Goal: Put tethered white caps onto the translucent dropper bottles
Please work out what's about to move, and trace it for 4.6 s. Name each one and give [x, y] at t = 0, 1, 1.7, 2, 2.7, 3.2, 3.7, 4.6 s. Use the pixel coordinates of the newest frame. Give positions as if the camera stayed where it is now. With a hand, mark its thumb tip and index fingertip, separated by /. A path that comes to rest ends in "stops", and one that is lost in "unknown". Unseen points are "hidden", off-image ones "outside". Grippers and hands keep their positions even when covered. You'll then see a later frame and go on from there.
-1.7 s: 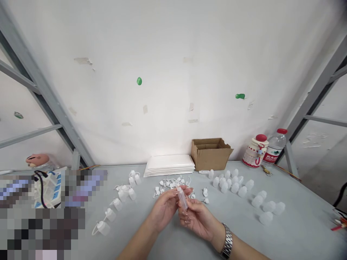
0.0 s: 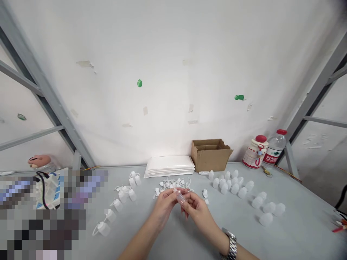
left hand: [180, 190]/[186, 190] [181, 194]/[186, 183] [181, 198]/[187, 189] [176, 191]/[186, 184] [179, 193]/[186, 189] [182, 195]/[190, 190] [183, 195]/[185, 184] [182, 190]/[184, 188]
right hand: [180, 199]/[182, 205] [183, 202]/[184, 200] [183, 202]/[184, 200] [185, 199]/[185, 201] [184, 201]/[184, 201] [184, 205]/[182, 202] [181, 202]/[177, 199] [184, 195]/[177, 203]

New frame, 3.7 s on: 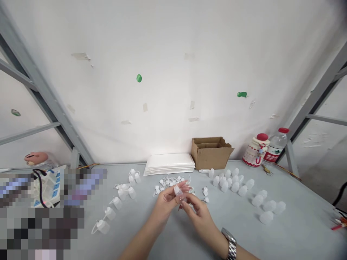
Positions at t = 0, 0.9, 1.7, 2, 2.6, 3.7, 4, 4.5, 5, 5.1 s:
left hand: [184, 193]/[186, 182] [183, 189]/[185, 186] [182, 192]/[186, 188] [181, 191]/[181, 188] [177, 185]/[181, 188] [176, 190]/[183, 184] [177, 190]/[183, 184] [176, 190]/[185, 181] [173, 186]/[185, 184] [174, 186]/[185, 184]
right hand: [182, 201]/[178, 197] [184, 194]/[178, 201] [188, 193]/[183, 206] [184, 194]/[179, 192] [179, 198]/[176, 203] [180, 198]/[177, 200] [180, 197]/[176, 201] [184, 197]/[182, 210] [185, 199]/[175, 207] [184, 199]/[175, 207]

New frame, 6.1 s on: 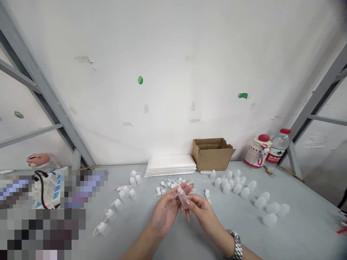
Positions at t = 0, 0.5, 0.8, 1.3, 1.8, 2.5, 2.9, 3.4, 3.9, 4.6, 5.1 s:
translucent dropper bottle with tethered white cap: [183, 197] [181, 184] [155, 198] [145, 201] [168, 185] [185, 188] [178, 192] stops
left hand: [176, 193]/[186, 183] [167, 182]/[167, 181] unknown
right hand: [185, 199]/[181, 208] [186, 187]/[184, 183] [168, 197]/[160, 193] [159, 200]/[153, 195] [173, 190]/[167, 187] [189, 187]/[184, 194] [181, 197]/[180, 201] [182, 199]/[182, 199] [182, 200]/[182, 201] [184, 194]/[182, 194] [183, 197]/[183, 193]

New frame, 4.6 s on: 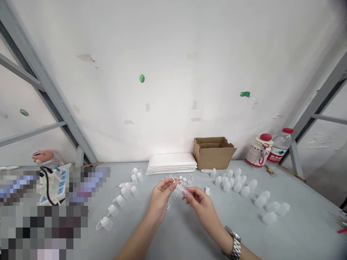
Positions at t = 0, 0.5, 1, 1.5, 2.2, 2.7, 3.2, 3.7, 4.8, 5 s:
translucent dropper bottle with tethered white cap: [183, 191] [181, 190] [182, 190] [182, 190] [184, 186] [188, 184] [182, 186] stops
left hand: [177, 183]/[176, 180] [175, 182]/[174, 179] [176, 182]/[175, 180] [176, 182]/[174, 180] [181, 188]/[181, 184] [180, 186]/[180, 189] [169, 177]/[170, 175] [171, 178]/[174, 173] [173, 177]/[177, 179] [173, 179]/[176, 181]
right hand: [185, 191]/[183, 192] [184, 194]/[183, 191] [187, 187]/[182, 196] [186, 188]/[182, 195] [190, 185]/[186, 198] [194, 183]/[188, 194] [191, 188]/[188, 198] [191, 189]/[188, 199] [189, 187]/[187, 196] [187, 189]/[186, 198]

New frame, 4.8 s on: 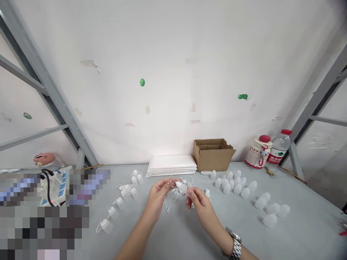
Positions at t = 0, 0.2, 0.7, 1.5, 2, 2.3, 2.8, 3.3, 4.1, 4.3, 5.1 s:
translucent dropper bottle with tethered white cap: [182, 188] [181, 189] [178, 176] [146, 181] stops
translucent dropper bottle: [219, 183] [219, 183] [219, 183] [219, 183] [220, 180] [221, 178] [187, 203] [182, 194] stops
left hand: [172, 179]/[177, 181] [173, 181]/[176, 182] [162, 181]/[161, 172] [170, 196]/[172, 185] [174, 192]/[178, 186] [173, 191]/[176, 189] [172, 185]/[175, 182] [176, 183]/[178, 179] [178, 186]/[182, 184] [178, 187]/[183, 185] [178, 190]/[184, 187]
right hand: [189, 189]/[186, 198] [187, 191]/[186, 200] [176, 181]/[177, 180] [156, 182]/[157, 178] [218, 181]/[212, 177] [216, 182]/[211, 181] [191, 201]/[186, 200] [180, 199]/[178, 197] [179, 197]/[179, 196] [179, 196]/[179, 196] [180, 197]/[178, 203]

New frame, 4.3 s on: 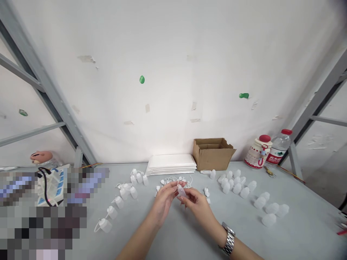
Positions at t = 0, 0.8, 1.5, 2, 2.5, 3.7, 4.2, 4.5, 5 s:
right hand: [178, 195]/[178, 195] [180, 197]/[178, 203] [181, 196]/[180, 204] [183, 194]/[182, 206] [179, 195]/[178, 201] [178, 199]/[179, 200] [178, 198]/[177, 198] [179, 198]/[178, 199] [178, 203]/[180, 202]

